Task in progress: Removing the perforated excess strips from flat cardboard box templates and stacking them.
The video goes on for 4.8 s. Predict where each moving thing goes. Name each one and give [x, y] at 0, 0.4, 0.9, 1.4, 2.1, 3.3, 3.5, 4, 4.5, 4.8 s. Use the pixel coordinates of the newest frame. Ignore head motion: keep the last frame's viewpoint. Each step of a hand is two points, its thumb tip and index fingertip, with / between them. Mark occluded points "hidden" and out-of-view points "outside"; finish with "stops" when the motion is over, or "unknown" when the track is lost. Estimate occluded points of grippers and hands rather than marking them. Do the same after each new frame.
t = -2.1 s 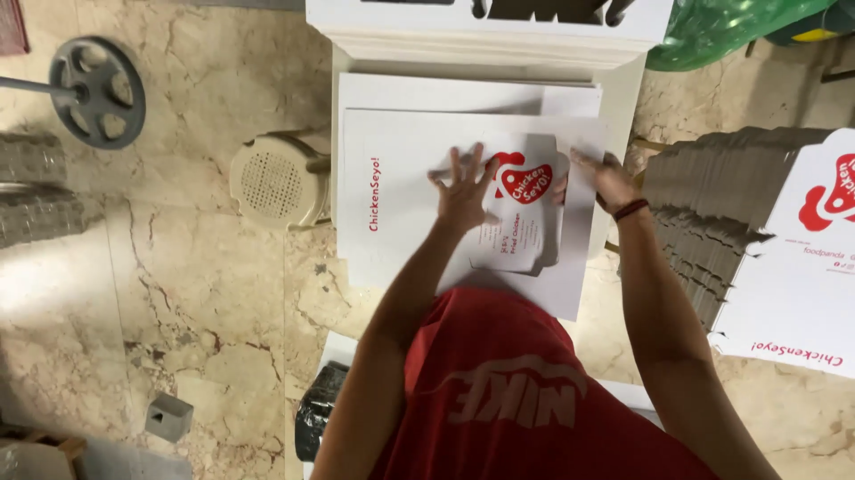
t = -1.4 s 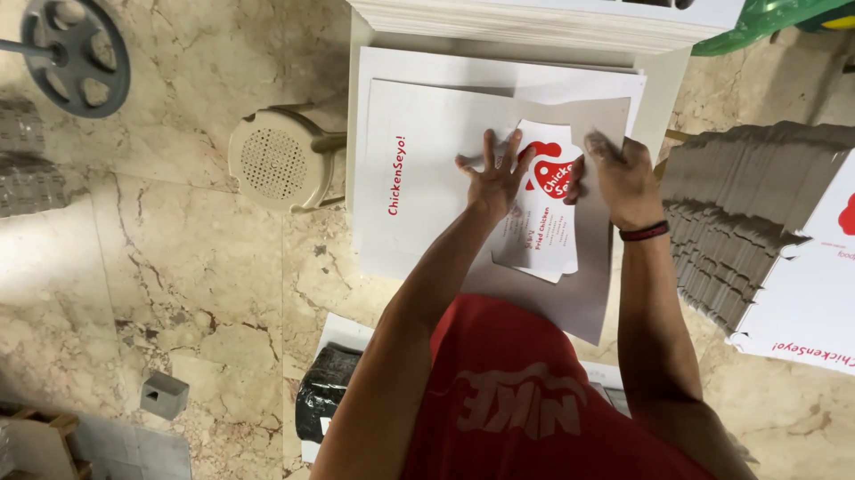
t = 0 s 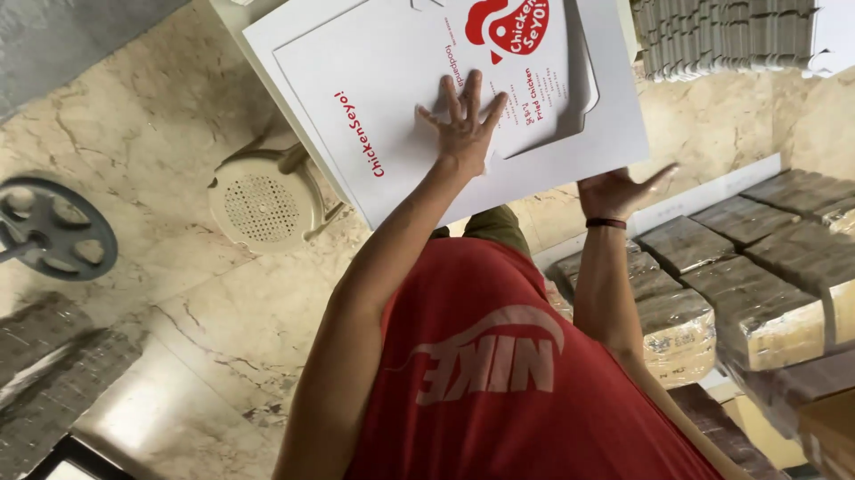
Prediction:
white ChickenSeyo cardboard box template: [454, 87] [458, 87] [457, 91] [469, 83] [477, 79] [473, 99] [461, 99] [484, 97] [450, 192] [486, 186]
white cardboard excess border frame: [615, 73] [607, 93] [609, 90] [653, 65] [671, 75] [654, 97] [631, 90] [617, 10] [349, 136] [363, 181]
left hand: [480, 171]/[504, 93] [477, 158]/[505, 88] [474, 154]/[506, 90] [512, 169]/[534, 96] [487, 142]/[535, 92] [453, 183]/[491, 151] [435, 158]/[441, 118] [381, 106]/[356, 76] [450, 290]/[443, 279] [539, 262]/[535, 256]
right hand: [666, 159]/[616, 129] [541, 174]/[532, 163] [531, 167]/[519, 162] [547, 154]/[541, 170] [546, 175]/[536, 173] [517, 174]/[520, 169] [509, 182]/[502, 181] [502, 204]/[502, 197] [580, 150]/[590, 125] [681, 175]/[645, 183]

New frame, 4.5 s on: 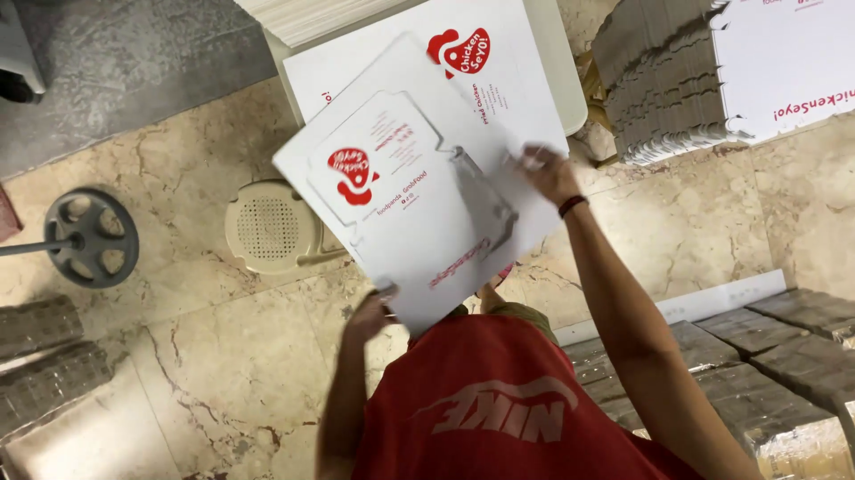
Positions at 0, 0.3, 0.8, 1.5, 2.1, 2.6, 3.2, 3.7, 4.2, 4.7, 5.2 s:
white ChickenSeyo cardboard box template: [407, 193] [445, 201] [443, 177] [420, 139] [422, 140] [422, 132] [423, 133] [427, 124] [427, 129] [421, 139] [420, 138]
white cardboard excess border frame: [327, 127] [337, 176] [326, 173] [301, 141] [310, 143] [313, 127] [314, 142] [324, 130] [327, 132] [308, 143] [311, 130]
left hand: [399, 293]/[398, 289] [489, 280]/[490, 282] [338, 257]/[337, 249] [354, 188]/[326, 163] [512, 118]/[508, 77] [510, 128]/[510, 92] [530, 153]/[518, 96] [524, 151]/[519, 95] [519, 156]/[517, 104] [506, 159]/[512, 103] [495, 162]/[511, 109]
right hand: [517, 165]/[529, 150] [609, 197]/[583, 209] [533, 192]/[544, 176] [518, 69]/[526, 77] [527, 79]/[541, 85] [528, 100]/[542, 115] [529, 141]/[555, 146] [550, 136]/[549, 168] [533, 152]/[552, 172] [522, 167]/[535, 191] [519, 151]/[516, 176]

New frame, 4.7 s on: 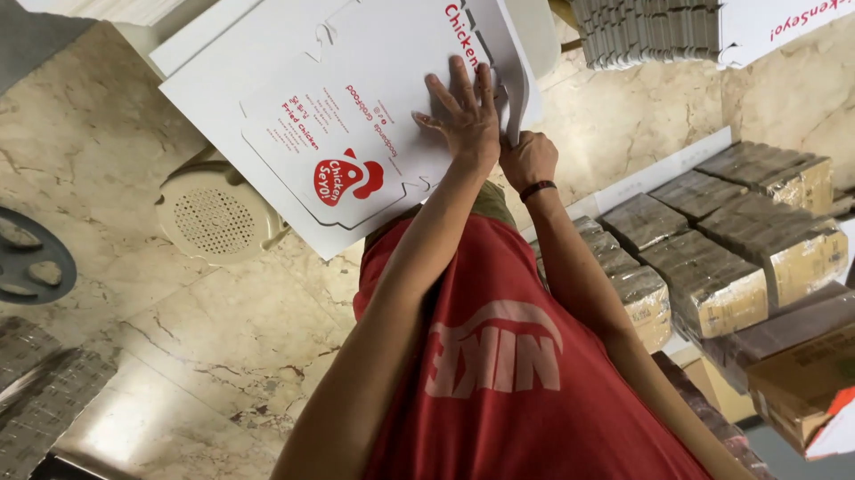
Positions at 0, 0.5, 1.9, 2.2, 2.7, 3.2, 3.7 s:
white ChickenSeyo cardboard box template: [374, 113] [376, 119] [395, 105] [391, 105] [386, 108] [383, 100] [383, 100]
white cardboard excess border frame: [240, 160] [245, 163] [252, 163] [257, 166] [252, 173] [222, 215] outside
left hand: [483, 134]/[483, 65] [471, 136]/[481, 70] [329, 213]/[274, 212] [333, 211]/[294, 209] [322, 212]/[288, 214] [304, 250]/[249, 260] outside
right hand: [502, 134]/[518, 158] [502, 136]/[500, 157] [526, 89]/[536, 79] [493, 65]/[525, 45] [493, 48]/[516, 6] [531, 66]/[560, 2] outside

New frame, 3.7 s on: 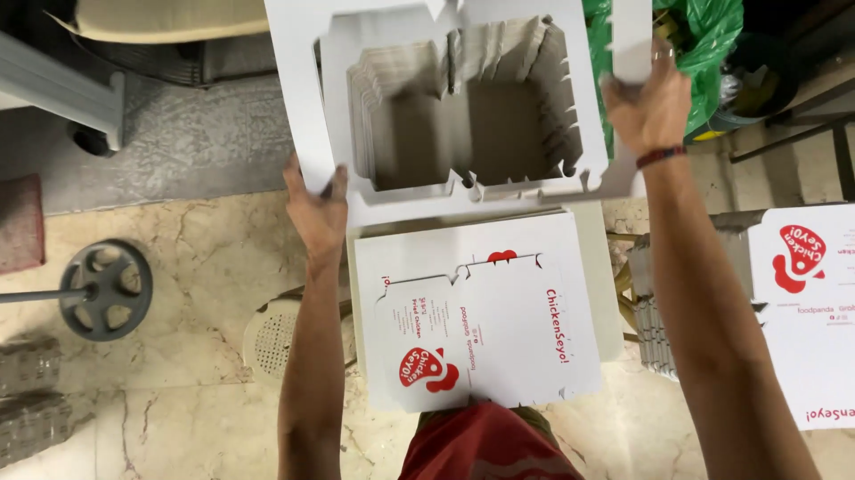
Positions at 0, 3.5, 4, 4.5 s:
white ChickenSeyo cardboard box template: [478, 331] [482, 331] [480, 346] [490, 370]
white cardboard excess border frame: [302, 100] hidden hidden [599, 31]
left hand: [342, 172]/[298, 157] [421, 363]/[390, 340] [394, 359]/[393, 336] [409, 364]/[406, 334]
right hand: [613, 83]/[639, 49] [584, 334]/[600, 323] [565, 367]/[574, 359] [576, 414]/[581, 409]

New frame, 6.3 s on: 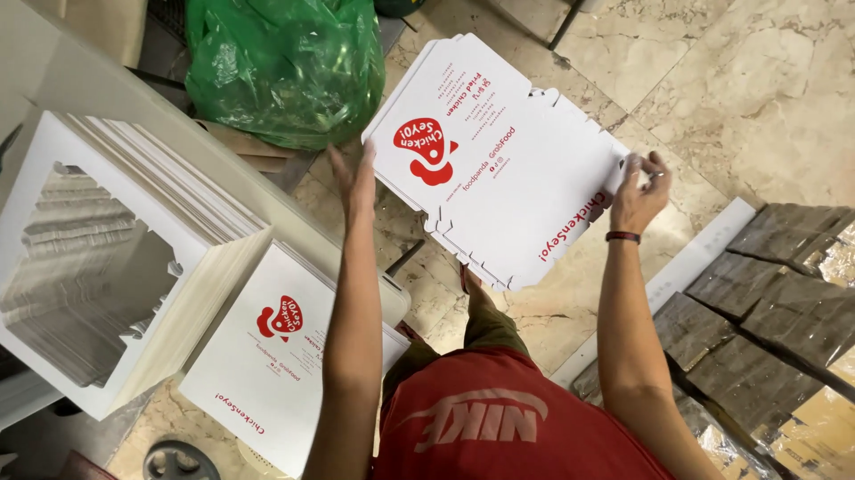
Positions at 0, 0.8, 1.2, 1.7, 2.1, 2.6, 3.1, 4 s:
white ChickenSeyo cardboard box template: [497, 160] [482, 168] [482, 167] [480, 167] [489, 161] [490, 161] [481, 150] [510, 192]
left hand: [374, 144]/[336, 151] [402, 203]/[365, 210] [393, 163]/[365, 164] [370, 126]/[371, 115] [395, 130]/[385, 116] [408, 129]/[387, 110] [398, 113]/[386, 113] [345, 343]/[339, 313]
right hand: [633, 153]/[643, 152] [516, 95]/[549, 69] [451, 88]/[494, 45] [602, 239]/[602, 236] [572, 231]/[561, 230] [560, 221]/[553, 231] [549, 216]/[547, 226] [538, 218]/[550, 234]

